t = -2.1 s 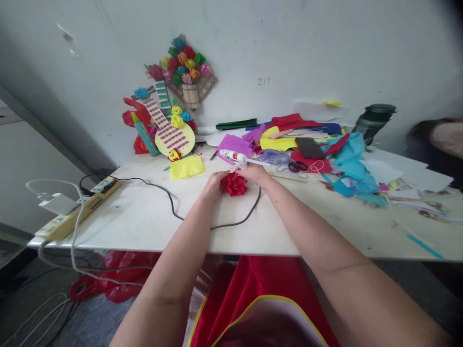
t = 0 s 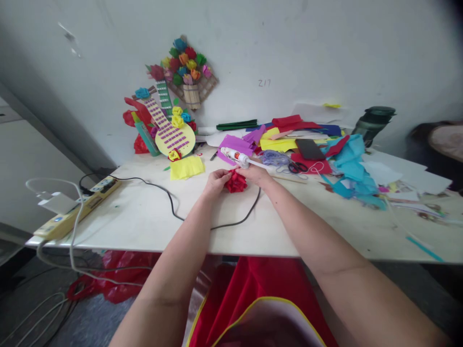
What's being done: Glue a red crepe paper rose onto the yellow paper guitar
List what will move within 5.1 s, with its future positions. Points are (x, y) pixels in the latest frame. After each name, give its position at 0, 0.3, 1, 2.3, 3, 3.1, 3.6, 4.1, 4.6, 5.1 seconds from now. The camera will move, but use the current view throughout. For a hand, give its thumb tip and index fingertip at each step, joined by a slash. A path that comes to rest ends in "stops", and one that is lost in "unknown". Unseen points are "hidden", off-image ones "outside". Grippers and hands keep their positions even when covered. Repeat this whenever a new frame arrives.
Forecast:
red crepe paper rose: (235, 182) (235, 183) (234, 183) (234, 183) (227, 175) stops
white hot glue gun: (237, 157) (236, 158) (236, 158) (236, 157) (245, 149) (245, 149) (247, 155) stops
left hand: (235, 174)/(231, 177) (233, 175)/(230, 176) (229, 175)/(229, 171) (230, 175)/(229, 176) (223, 169)/(223, 168) stops
right hand: (237, 169)/(237, 167) (238, 170)/(236, 168) (237, 170)/(235, 168) (238, 170)/(236, 168) (240, 160)/(243, 162) (242, 161)/(245, 164) (246, 166)/(253, 173) (243, 169)/(253, 172) stops

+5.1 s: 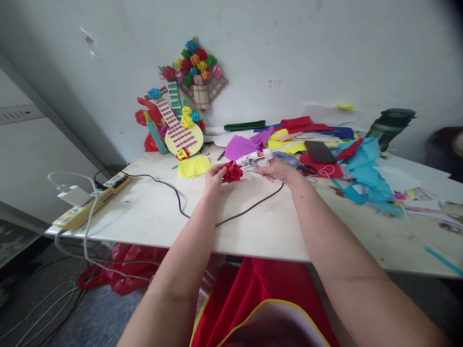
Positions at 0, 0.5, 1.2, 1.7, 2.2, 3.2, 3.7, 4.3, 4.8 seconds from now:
red crepe paper rose: (232, 173) (233, 173) (211, 152) (238, 170) (235, 174) (231, 177) (233, 179) (236, 181) (237, 183)
white hot glue gun: (257, 158) (259, 156) (243, 170) (240, 182) (246, 180) stops
thin wooden stick: (299, 181) (299, 181) (299, 181) (299, 181) hidden hidden (257, 166) (253, 166) (247, 169)
left hand: (229, 166)/(228, 165) (229, 166)/(227, 166) (203, 149)/(201, 149) (232, 164)/(231, 163) (230, 169)/(230, 167) (228, 170)/(228, 168) (230, 171)/(231, 169) (233, 173)/(233, 172) (234, 175)/(234, 174)
right hand: (252, 171)/(260, 171) (253, 168)/(262, 170) (246, 177)/(242, 167) (237, 180)/(235, 176) unknown

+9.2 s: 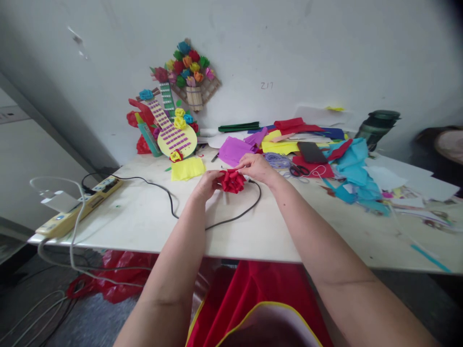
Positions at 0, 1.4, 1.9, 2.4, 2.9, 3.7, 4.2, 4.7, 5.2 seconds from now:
red crepe paper rose: (231, 181) (227, 180) (224, 177) (223, 176) (219, 176) (216, 177) (216, 177) (216, 177) (213, 175)
left hand: (223, 175)/(227, 177) (220, 173)/(223, 173) (216, 170)/(219, 169) (213, 169)/(214, 171) (211, 167)/(213, 170) (211, 167)/(215, 168) (211, 167)/(215, 167) (211, 167)/(216, 167) (207, 166)/(210, 165)
right hand: (237, 171)/(234, 169) (240, 169)/(231, 172) (236, 167)/(226, 168) (236, 167)/(226, 163) (239, 167)/(231, 165) stops

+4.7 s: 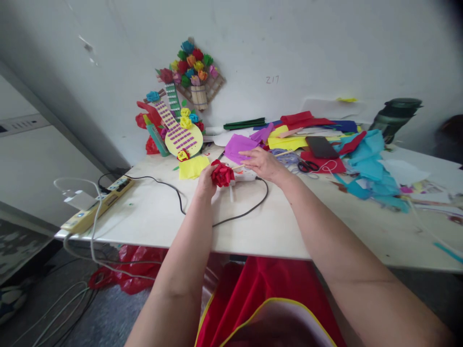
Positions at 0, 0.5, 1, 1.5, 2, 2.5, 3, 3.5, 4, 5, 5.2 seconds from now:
red crepe paper rose: (222, 174) (219, 172) (215, 171) (213, 169) (218, 171) (218, 172) (222, 174) (223, 175) (216, 171) (224, 171) (225, 170)
thin wooden stick: (241, 167) (241, 164) (248, 157) (241, 165) (242, 167) (243, 167) (243, 167) (250, 170) (243, 169) (244, 164) (244, 163)
left hand: (218, 165)/(222, 164) (213, 163)/(216, 163) (208, 163)/(208, 163) (206, 163)/(209, 161) (211, 165)/(213, 163) (213, 167)/(215, 164) (215, 167)/(217, 166) (217, 167)/(218, 167) (210, 166)/(211, 164) (216, 168)/(218, 164) (213, 168)/(218, 163)
right hand: (246, 165)/(239, 166) (246, 163)/(240, 163) (248, 159)/(243, 158) (239, 170)/(235, 168) (241, 168)/(237, 164) (242, 168)/(240, 167) (243, 168)/(247, 173) (251, 171)/(257, 177) (245, 174)/(239, 167) (244, 168)/(234, 160) (244, 167)/(234, 159)

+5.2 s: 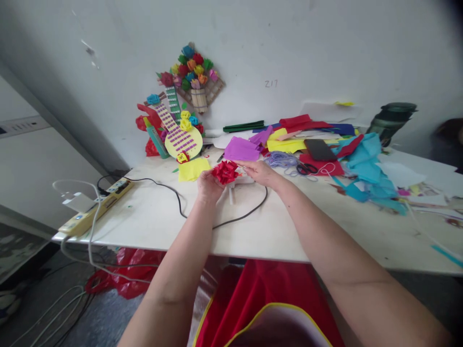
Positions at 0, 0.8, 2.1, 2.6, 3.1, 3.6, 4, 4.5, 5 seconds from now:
red crepe paper rose: (225, 173) (226, 183) (228, 187) (228, 188) (228, 187) (229, 187) (228, 187) (230, 187) (233, 188)
thin wooden stick: (244, 166) (243, 172) (240, 174) (240, 174) (238, 175) (238, 175) (243, 175) (256, 179) (256, 176)
left hand: (213, 170)/(218, 165) (221, 171)/(225, 170) (230, 176)/(230, 179) stops
right hand: (244, 169)/(234, 162) (242, 177)/(230, 171) (237, 177)/(233, 175) stops

